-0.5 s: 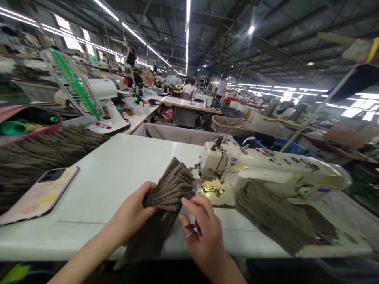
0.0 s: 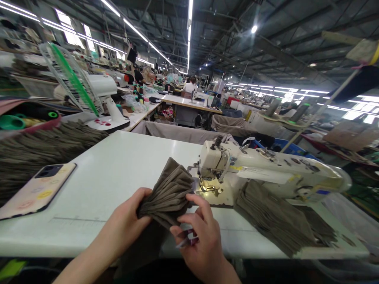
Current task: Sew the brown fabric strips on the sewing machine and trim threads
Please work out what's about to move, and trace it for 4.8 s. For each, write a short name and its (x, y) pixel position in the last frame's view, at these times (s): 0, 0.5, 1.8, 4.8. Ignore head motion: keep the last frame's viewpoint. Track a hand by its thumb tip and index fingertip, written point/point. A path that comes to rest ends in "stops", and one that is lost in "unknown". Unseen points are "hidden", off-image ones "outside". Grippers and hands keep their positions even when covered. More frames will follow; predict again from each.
bundle of brown fabric strips: (163, 204) (166, 209) (167, 211) hidden
thread snips: (188, 237) (193, 241) (199, 219) hidden
left hand: (146, 218)/(152, 199) (145, 223)/(155, 205) (139, 229)/(153, 209) unknown
right hand: (177, 230)/(179, 223) (176, 236)/(188, 207) (185, 216)/(189, 207) unknown

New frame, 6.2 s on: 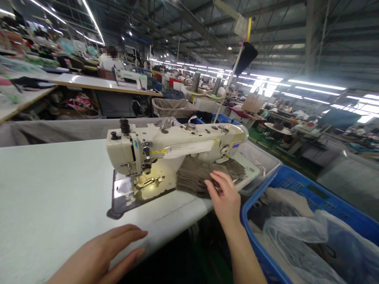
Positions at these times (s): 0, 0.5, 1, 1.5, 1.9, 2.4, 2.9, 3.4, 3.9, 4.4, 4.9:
thread snips: (217, 187) (212, 175) (149, 281) (167, 224) (161, 242) (149, 258) (145, 253) (145, 253) (144, 254) (145, 261) (143, 238)
brown fabric strip: (203, 171) (198, 171) (157, 217) (122, 238) (128, 233) (124, 233) (123, 231) (123, 230) (122, 227) (121, 217) (120, 203)
left hand: (139, 251)/(145, 236) (152, 264)/(159, 260) (141, 213)/(147, 212) (100, 207)/(105, 219) (128, 194)/(123, 198) (129, 189)/(125, 193) (129, 187)/(125, 192) (130, 187)/(125, 192) (125, 187)/(122, 183) (117, 269)/(137, 251) (126, 245)/(138, 232)
right hand: (210, 182)/(210, 176) (208, 169)/(204, 172) (145, 251)/(135, 241) (154, 229)/(149, 232) (149, 241)/(148, 246) (154, 254)/(141, 254) (149, 252)/(139, 253) (150, 253)/(140, 254) (148, 252)/(139, 253) (153, 255)/(137, 250) (150, 234)/(136, 232)

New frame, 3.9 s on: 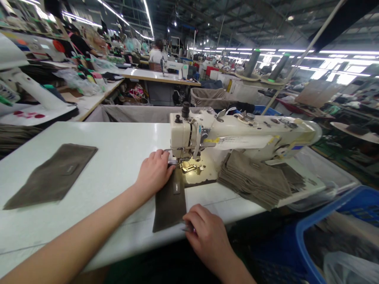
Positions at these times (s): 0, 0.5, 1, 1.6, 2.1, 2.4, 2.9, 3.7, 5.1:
thread snips: (188, 227) (190, 234) (187, 213) (199, 193) (255, 184) (249, 182) (266, 179) (201, 231) (193, 233)
brown fabric strip: (170, 198) (172, 190) (171, 179) (169, 165) (166, 154) (165, 151) (164, 149) (135, 155) (135, 155)
brown fabric strip: hidden hidden hidden hidden (252, 170) (251, 169) (246, 167) (185, 198) (172, 204)
left hand: (172, 165)/(170, 160) (169, 231)/(182, 222) (176, 215)/(183, 206) (175, 196)/(182, 187) (176, 181)/(181, 176) (175, 174)/(180, 170) (175, 172)/(180, 169) (159, 179)/(164, 197) (175, 167)/(172, 171)
right hand: (190, 227)/(184, 225) (196, 232)/(182, 222) (192, 212)/(182, 206) (197, 190)/(191, 184) (245, 174)/(246, 166) (242, 175)/(240, 170) (258, 170)/(254, 172) (195, 210)/(191, 206) (200, 233)/(186, 226)

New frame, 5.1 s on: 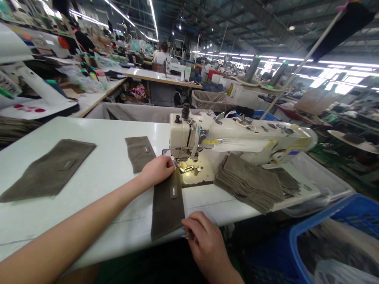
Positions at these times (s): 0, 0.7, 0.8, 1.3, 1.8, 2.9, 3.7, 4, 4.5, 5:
thread snips: (188, 234) (186, 229) (185, 229) (182, 228) (183, 237) (181, 201) (200, 185) (227, 185) (247, 182) (278, 194)
brown fabric strip: (168, 204) (167, 201) (167, 201) (167, 198) (168, 188) (168, 168) (165, 153) (163, 149) (163, 148) (148, 148)
left hand: (173, 167)/(170, 171) (174, 165)/(170, 169) (174, 165)/(170, 169) (167, 157)/(165, 162) (168, 229)/(180, 224) (172, 204)/(178, 199) (173, 180)/(178, 176) (173, 173)/(178, 171) (173, 171)/(179, 171) (158, 171)/(162, 166)
right hand: (194, 234)/(181, 226) (191, 230)/(181, 226) (190, 231)/(180, 227) (188, 229)/(180, 225) (190, 235)/(177, 222) (185, 202)/(177, 195) (203, 186)/(196, 176) (226, 181)/(221, 172) (237, 175)/(235, 176) (274, 180)/(268, 179)

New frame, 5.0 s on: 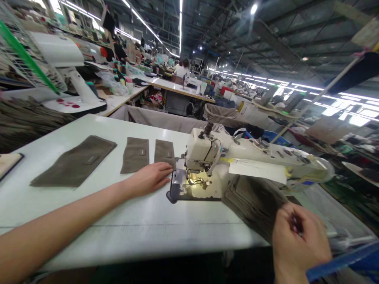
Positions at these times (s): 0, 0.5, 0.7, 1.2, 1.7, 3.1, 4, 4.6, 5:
thread snips: (296, 225) (181, 267) (215, 229) (206, 246) (194, 247) (185, 247) (187, 223) (210, 206) (247, 210)
brown fabric strip: (164, 153) (154, 155) stops
brown fabric strip: (265, 201) (195, 218) (187, 221) (181, 218) (177, 211) (181, 195) (181, 182) (181, 168) (181, 160)
left hand: (170, 178)/(174, 173) (194, 205)/(194, 210) (186, 202)/(188, 202) (186, 179)/(185, 183) (185, 175)/(182, 180) (178, 236)/(186, 238) (180, 219)/(188, 215) (182, 199)/(189, 195) (184, 186)/(189, 185)
right hand: (292, 208)/(285, 207) (185, 238)/(181, 230) (205, 219)/(207, 204) (196, 237)/(195, 236) (199, 249)/(186, 238) (191, 246)/(185, 238) (191, 224)/(186, 215) (211, 204)/(206, 198) (243, 201)/(239, 195)

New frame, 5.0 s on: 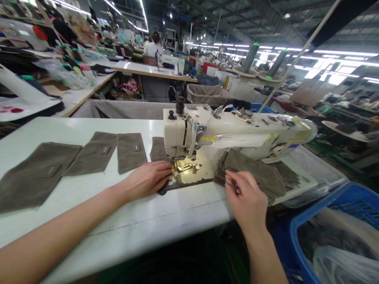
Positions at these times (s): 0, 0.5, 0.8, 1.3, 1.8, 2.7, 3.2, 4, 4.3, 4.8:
thread snips: (235, 186) (250, 181) (251, 180) (249, 179) (306, 215) (205, 220) (201, 224) (189, 230) (186, 230) (182, 229)
brown fabric strip: (159, 151) (158, 148) (158, 148) (157, 147) (155, 146) (139, 150) stops
brown fabric strip: (250, 166) (250, 167) (250, 166) (250, 166) (283, 178) (173, 219) (172, 208) (165, 204) stops
left hand: (170, 177)/(176, 174) (169, 172)/(175, 169) (169, 173)/(176, 170) (169, 172)/(176, 170) (168, 173)/(176, 168) (168, 195)/(171, 199) (169, 170)/(165, 174) (169, 164)/(165, 168) (169, 164)/(166, 168) (166, 170)/(168, 166)
right hand: (230, 179)/(226, 173) (241, 173)/(240, 172) (243, 173)/(241, 171) (244, 174)/(241, 174) (295, 195)/(289, 194) (194, 212)/(194, 199) (192, 219)/(191, 209) (195, 232)/(182, 225) (195, 233)/(180, 228) (193, 230)/(179, 227)

